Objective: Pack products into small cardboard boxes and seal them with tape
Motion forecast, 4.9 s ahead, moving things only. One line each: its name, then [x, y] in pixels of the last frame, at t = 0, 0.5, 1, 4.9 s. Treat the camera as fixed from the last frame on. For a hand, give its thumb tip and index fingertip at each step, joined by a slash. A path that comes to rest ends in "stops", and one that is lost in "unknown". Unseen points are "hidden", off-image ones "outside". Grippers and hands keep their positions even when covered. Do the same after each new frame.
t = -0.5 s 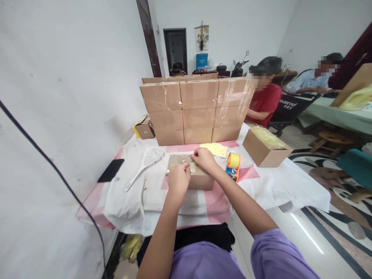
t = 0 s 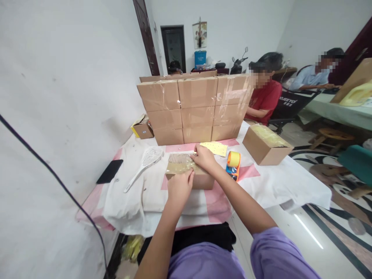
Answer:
small cardboard box with corrugated flaps: [144, 129] [144, 129] [144, 129] [135, 121]
yellow snack carton: [136, 126] [136, 126] [136, 126] [125, 117]
left hand: [191, 173]/[191, 170] [191, 176]/[195, 171] [183, 183]/[189, 177] [123, 124]/[123, 126]
right hand: [192, 155]/[194, 152] [195, 155]/[202, 152] [203, 207]/[218, 173] [136, 136]/[142, 131]

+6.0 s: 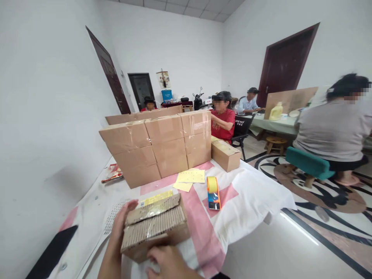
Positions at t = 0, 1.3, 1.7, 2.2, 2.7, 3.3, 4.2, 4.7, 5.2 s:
yellow snack carton: [157, 198] hidden hidden hidden hidden [150, 189] [152, 222] stops
right hand: [146, 278]/[145, 261] [166, 219]/[163, 208] [178, 266]/[175, 266] [163, 186]/[159, 178] unknown

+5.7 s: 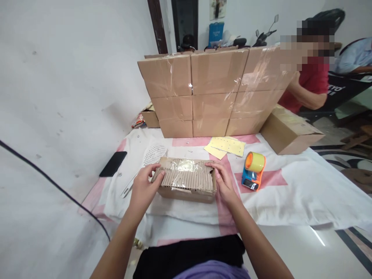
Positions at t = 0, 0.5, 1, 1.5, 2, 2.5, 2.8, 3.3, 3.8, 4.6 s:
orange and blue tape dispenser: [253, 171] [253, 171] [253, 171] [253, 171] [255, 183] [243, 208] [246, 201] [260, 190] [260, 212] [252, 172]
strip of clear tape: hidden hidden hidden hidden hidden hidden hidden [244, 226] [231, 224] [176, 189]
left hand: [163, 171]/[161, 167] [185, 186]/[186, 171] [183, 185]/[189, 175] [187, 184]/[192, 175] [187, 187]/[193, 184] [244, 221]/[242, 221] [258, 225]/[252, 226] [249, 232]/[238, 235] [218, 215]/[218, 218] [177, 191]/[178, 189]
right hand: [216, 173]/[208, 166] [217, 174]/[209, 165] [218, 177]/[210, 165] [265, 167]/[274, 162] [256, 174]/[250, 170] [264, 209]/[248, 196] [266, 200]/[251, 195] [289, 181]/[268, 182] [300, 203]/[275, 202] [265, 173]/[268, 169]

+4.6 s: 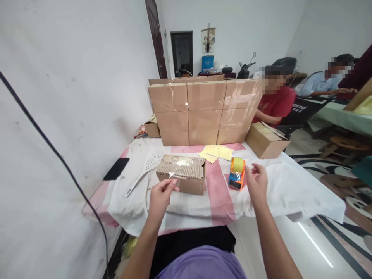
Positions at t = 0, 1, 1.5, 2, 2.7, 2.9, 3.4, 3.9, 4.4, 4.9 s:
small cardboard box with corrugated flaps: [182, 174] [182, 174] [182, 174] [182, 174] [182, 174] [182, 174] [182, 172] [178, 175] [247, 157] [295, 166]
strip of clear tape: [176, 179] [178, 173] [182, 172] [178, 163] [176, 161] [177, 161] [179, 164] hidden hidden hidden
left hand: [177, 179]/[177, 181] [177, 181]/[179, 179] [184, 176]/[179, 173] [170, 172]/[166, 171] [177, 176]/[169, 164] [175, 173]/[172, 166] [180, 176]/[180, 172] [164, 175]/[152, 165] [225, 147]/[220, 134] [247, 161]/[256, 160]
right hand: [242, 166]/[246, 165] [179, 174]/[178, 174] [189, 164]/[188, 167] [189, 150]/[188, 153] [176, 155]/[179, 157] [179, 156]/[181, 156] [183, 156]/[184, 148] [195, 198]/[203, 164] [249, 187]/[295, 168] [291, 177]/[335, 176]

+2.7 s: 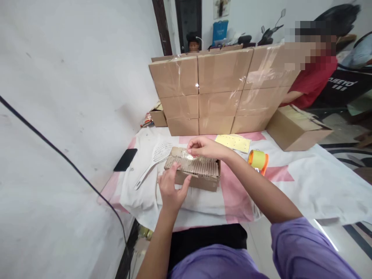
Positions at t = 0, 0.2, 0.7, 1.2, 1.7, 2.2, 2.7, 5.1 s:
small cardboard box with corrugated flaps: [194, 169] [194, 169] [193, 169] [188, 172] [278, 158] [337, 166] [324, 151] [335, 154]
small cardboard box with glossy taped flaps: [159, 116] [159, 116] [159, 116] [159, 116] [159, 116] [159, 116] [159, 116] [205, 169]
colorful snack bag: [147, 120] [147, 120] [147, 120] [147, 120] [147, 120] [147, 120] [147, 120] [196, 137]
left hand: [188, 176]/[178, 163] [185, 172]/[182, 164] [191, 175]/[191, 170] [173, 171]/[159, 160] [251, 144]/[243, 126] [278, 161]/[290, 159] [166, 180]/[163, 184] [180, 133]/[179, 140]
right hand: [187, 153]/[190, 154] [190, 151]/[191, 152] [194, 150]/[195, 141] [209, 201]/[217, 160] [281, 196]/[358, 177] [333, 180]/outside [315, 169]/[358, 171] unknown

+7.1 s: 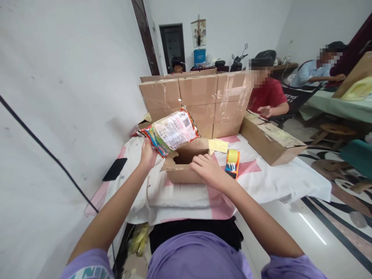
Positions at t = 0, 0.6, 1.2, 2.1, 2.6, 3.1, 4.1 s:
small cardboard box with glossy taped flaps: [186, 164] [183, 171] [182, 173] [185, 165] [189, 164] [185, 166] [185, 166]
colorful snack bag: [171, 131] [185, 150] [184, 153] [184, 153] hidden hidden hidden
left hand: [148, 135]/[152, 133] [164, 142]/[169, 142] [164, 151]/[159, 148] [177, 152]/[184, 147] [187, 168]/[183, 154] [195, 172]/[194, 157] [191, 170]/[193, 157]
right hand: [197, 169]/[190, 169] [196, 176]/[189, 179] [199, 177]/[190, 179] [199, 162]/[200, 157] [198, 158]/[203, 147] [201, 157]/[200, 152] [230, 159]/[229, 158]

